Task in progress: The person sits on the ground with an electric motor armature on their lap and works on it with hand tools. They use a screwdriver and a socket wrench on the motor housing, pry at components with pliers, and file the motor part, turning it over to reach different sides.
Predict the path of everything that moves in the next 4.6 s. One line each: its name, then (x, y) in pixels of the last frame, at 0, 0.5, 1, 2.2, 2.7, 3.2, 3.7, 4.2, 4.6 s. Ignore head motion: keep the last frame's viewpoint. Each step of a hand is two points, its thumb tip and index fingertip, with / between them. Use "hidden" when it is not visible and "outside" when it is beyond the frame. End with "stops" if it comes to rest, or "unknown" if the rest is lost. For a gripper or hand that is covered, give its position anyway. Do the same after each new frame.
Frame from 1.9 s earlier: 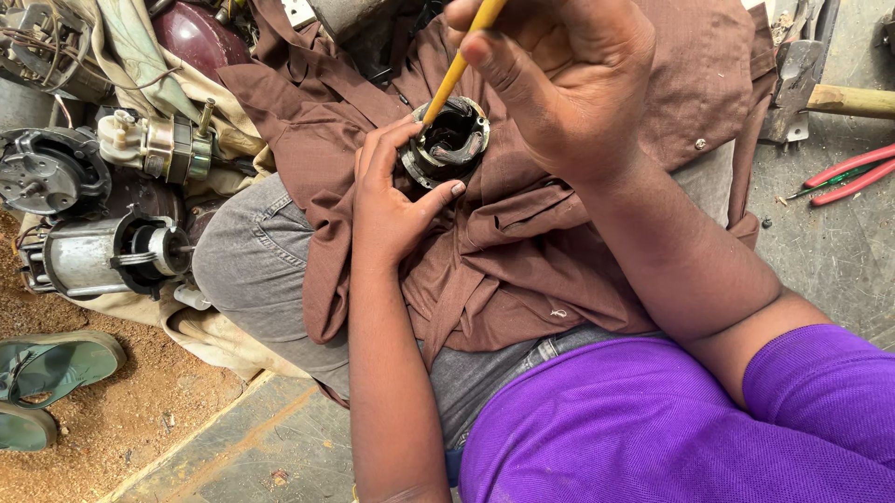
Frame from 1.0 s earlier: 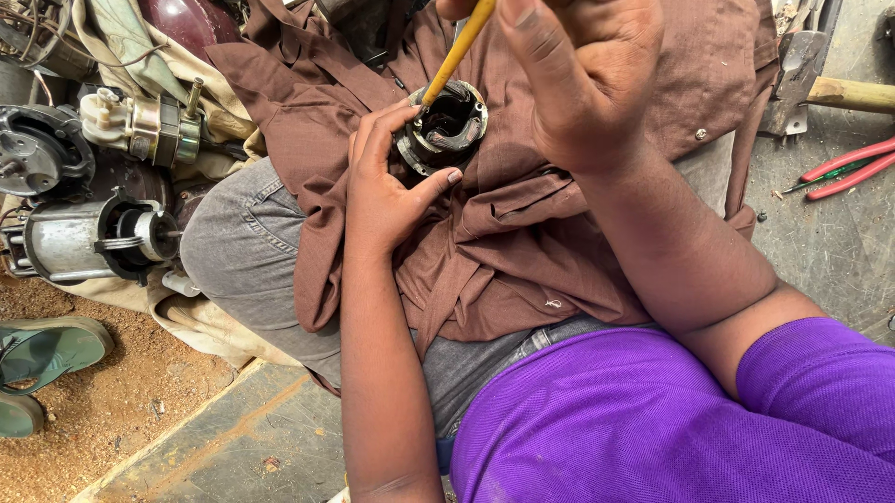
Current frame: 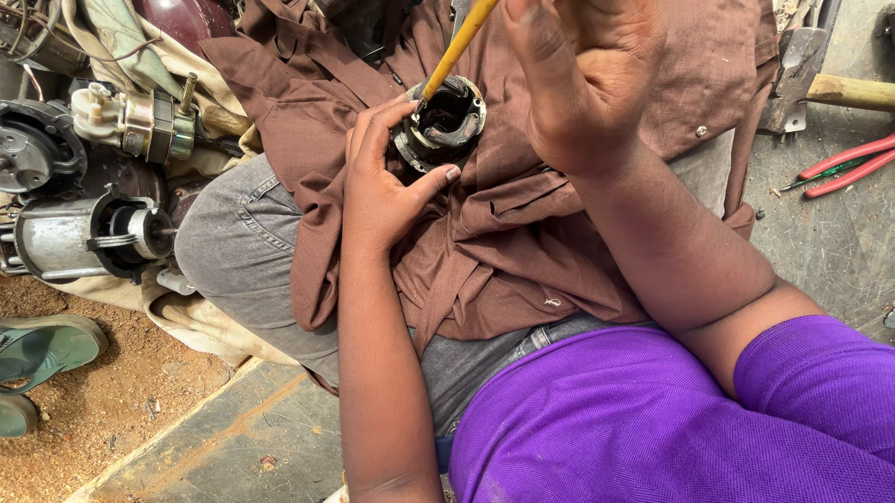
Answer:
yellow screwdriver: (461, 39) (462, 40) (460, 49) (461, 73) (473, 30) (481, 5) outside stops
round metal motor end bracket: (424, 155) (424, 155) (424, 154) (426, 155) (445, 159) (439, 161) stops
left hand: (457, 175)/(414, 107) (457, 173)/(414, 104) (457, 174)/(416, 105) (457, 173)/(416, 105) (425, 123)/(415, 105) (421, 130)/(411, 115) (429, 108)/(403, 97) (419, 120)/(403, 60) (427, 111)/(413, 66)
right hand: (501, 9)/outside (500, 23)/outside (499, 14)/outside (480, 23)/(488, 8) unknown

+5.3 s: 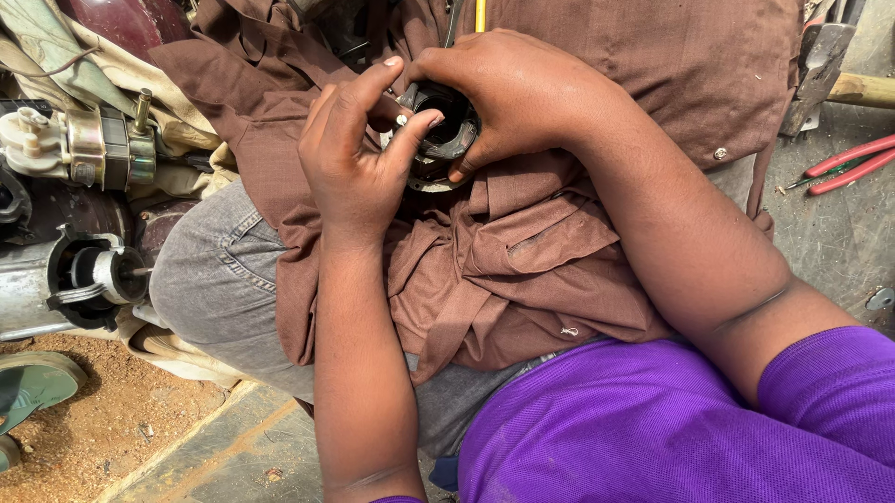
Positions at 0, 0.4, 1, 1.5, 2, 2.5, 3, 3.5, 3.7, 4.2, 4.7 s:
motor stator with windings: (439, 126) (435, 126) (432, 128) (413, 128) (413, 118) (414, 123) (414, 133) (414, 123) (412, 123) (414, 108) (388, 71)
round metal motor end bracket: (435, 177) (432, 177) (431, 177) (428, 179) (422, 175) (422, 177) (425, 187) (420, 179) (419, 180) (417, 177) (425, 141)
long metal bolt: (401, 120) (410, 119) (407, 123) (366, 139) (367, 127) (367, 126) (367, 126) (366, 126) (366, 126) (382, 75) outside
left hand: (439, 115)/(396, 68) (408, 129)/(405, 105) (413, 131)/(397, 118) (407, 117)/(358, 115) (393, 122)/(357, 87) (390, 128)/(373, 98) (417, 121)/(381, 98) (380, 120)/(352, 100) (388, 119)/(352, 109) (365, 125)/(289, 26) (421, 130)/(361, 51)
right hand: (457, 179)/(412, 80) (453, 178)/(415, 85) (449, 179)/(411, 90) (413, 167)/(392, 73) (402, 159)/(394, 68) (404, 160)/(389, 68) (408, 172)/(386, 77) (411, 165)/(392, 67) (412, 165)/(388, 68) (411, 167)/(391, 57) (433, 117)/(395, 12)

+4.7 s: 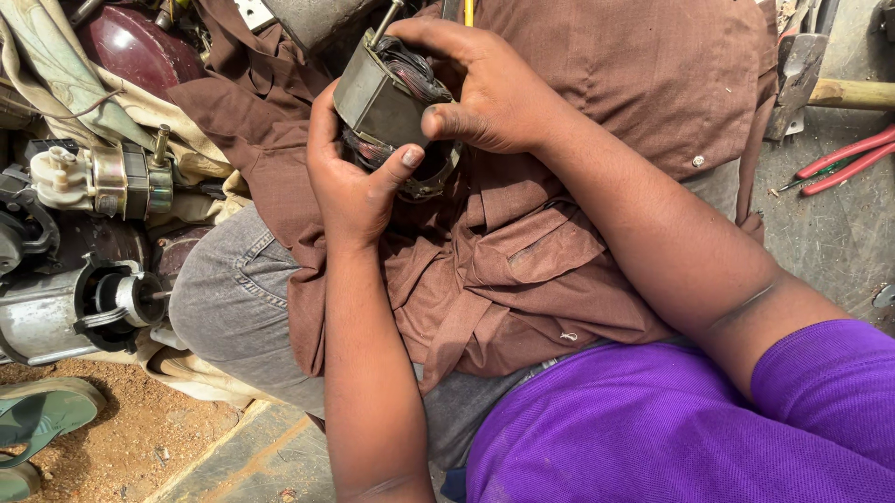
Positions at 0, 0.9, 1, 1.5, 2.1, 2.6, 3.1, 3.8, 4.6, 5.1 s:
motor stator with windings: (387, 98) (390, 103) (385, 103) (368, 112) (370, 100) (368, 105) (375, 108) (381, 110) (366, 109) (369, 107)
long metal bolt: (387, 21) (406, 49) (402, 46) (392, 70) (401, 64) (398, 71) hidden hidden (398, 76) (403, 74)
left hand: (420, 151)/(362, 81) (412, 142)/(354, 82) (399, 141)/(345, 75) (365, 131)/(325, 62) (393, 121)/(338, 69) (401, 126)/(342, 78) (407, 133)/(342, 82) (417, 136)/(353, 90) (403, 137)/(338, 89) (403, 136)/(337, 86)
right hand: (431, 138)/(392, 45) (420, 29)/(415, 34) (421, 28)/(418, 30) (412, 50)/(414, 50) (412, 37)/(417, 44) (403, 56)/(408, 62) (391, 60)/(407, 66) (390, 53)/(418, 84) (397, 30)/(424, 70) (410, 32)/(433, 74)

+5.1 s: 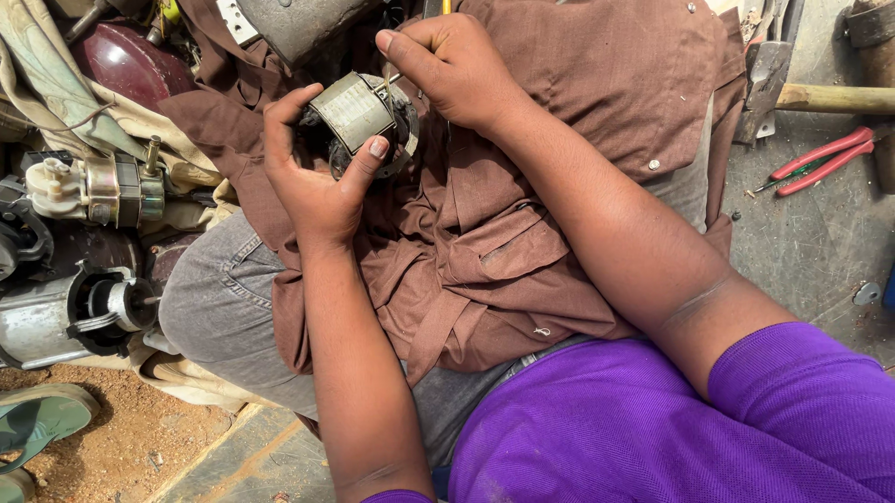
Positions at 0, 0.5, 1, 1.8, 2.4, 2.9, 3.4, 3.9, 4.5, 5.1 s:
motor stator with windings: (352, 116) (284, 150) (336, 136) (402, 140) (511, 260) (441, 198) (437, 193) (387, 204) (324, 241) (349, 200)
red-handled cutting pliers: (832, 158) (832, 158) (832, 158) (832, 158) (832, 158) (834, 146) (845, 147) (608, 177) (508, 245) (445, 302)
long metal bolt: (387, 84) hidden hidden hidden hidden (427, 169) (433, 166) (324, 212) (298, 303) hidden
left hand: (385, 144)/(322, 97) (214, 175)/(237, 116) (299, 141)/(289, 100) (451, 188)/(399, 93) (510, 281)/(504, 221) (472, 221)/(435, 174) (465, 212)/(422, 172) (308, 198)/(372, 140) (224, 246)/(289, 192) (246, 235)/(310, 172)
right hand: (392, 45)/(417, 84) (387, 79)/(371, 32) (379, 92)/(416, 109) (384, 165)/(441, 162) (524, 252)/(574, 248) (787, 148)/(857, 156) (824, 129)/(816, 141) (658, 221)/(593, 177) (531, 289)/(506, 272) (495, 325)/(463, 326)

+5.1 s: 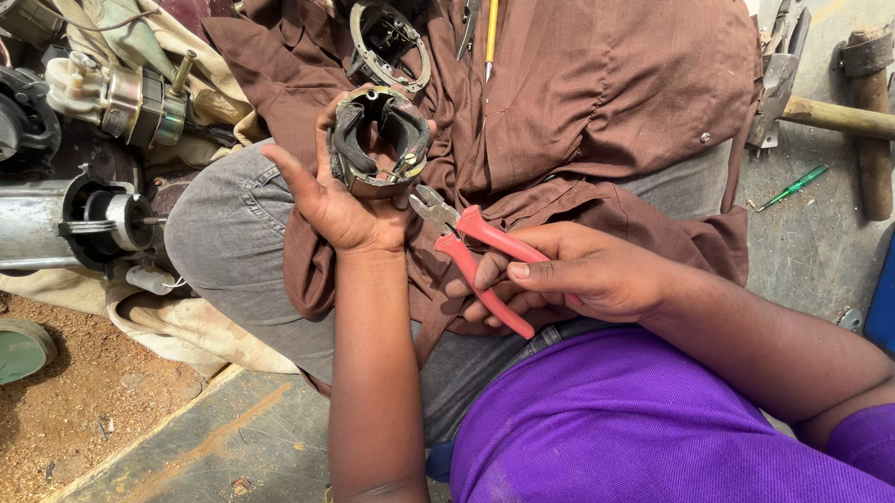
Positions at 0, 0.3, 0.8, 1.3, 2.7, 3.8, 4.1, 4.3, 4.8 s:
motor stator with windings: (379, 142) (379, 147) (369, 150) (388, 154) (380, 144) (421, 132) (445, 123) (465, 120) (422, 156)
red-handled cutting pliers: (471, 243) (467, 244) (469, 237) (470, 227) (475, 200) (507, 71) (493, 65) (514, 48) (513, 114)
left hand: (270, 159)/(345, 107) (288, 145)/(342, 106) (277, 156)/(328, 109) (322, 158)/(347, 119) (294, 139)/(338, 108) (419, 137)/(388, 93) (407, 130)/(398, 84) (469, 175)/(411, 84) (481, 191)/(400, 120)
right hand: (518, 274)/(481, 280) (514, 269)/(479, 280) (517, 264)/(484, 278) (492, 248)/(468, 250) (495, 239)/(512, 221) (457, 193)/(484, 99) (459, 161)/(495, 135) (494, 124)/(511, 101) (523, 173)/(550, 125)

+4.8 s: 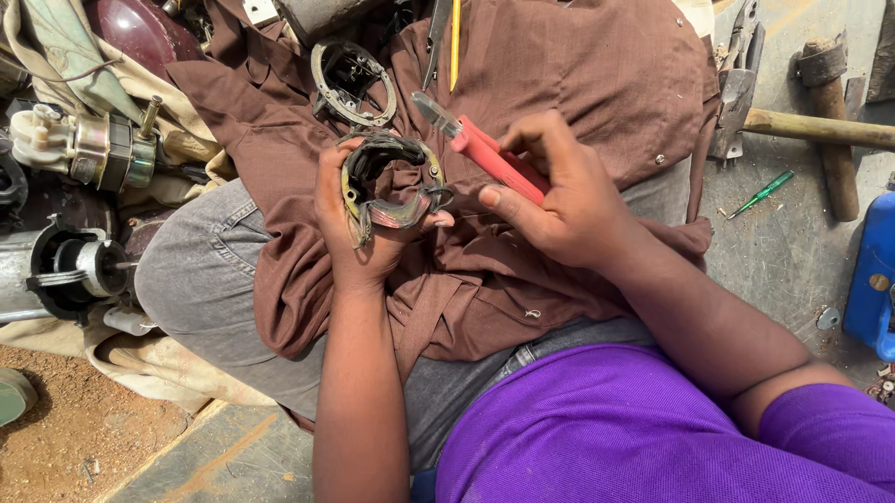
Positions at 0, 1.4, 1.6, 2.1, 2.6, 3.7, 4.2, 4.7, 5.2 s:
motor stator with windings: (393, 186) (372, 160) (360, 165) (334, 155) (345, 166) (294, 172) (307, 160) (309, 162) (289, 108)
red-handled cutting pliers: (477, 145) (684, 133) (498, 174) (454, 201) (457, 185) (542, 109) (614, 140) (560, 124) (474, 161)
long metal bolt: hidden hidden (423, 188) (391, 171) (397, 204) (372, 159) (382, 155) (390, 146) (390, 146)
left hand: (453, 217)/(370, 152) (433, 199)/(365, 129) (388, 205)/(344, 138) (296, 200)/(331, 122) (279, 189)/(335, 127) (308, 225)/(253, 133) (318, 194)/(300, 139) (272, 210)/(283, 115) (269, 167)/(297, 125)
right hand: (491, 200)/(514, 153) (554, 179)/(614, 74) (518, 215)/(513, 141) (465, 246)/(451, 228) (512, 210)/(488, 181) (514, 195)/(503, 180) (514, 227)/(514, 198) (514, 210)/(500, 191) (469, 196)/(453, 171)

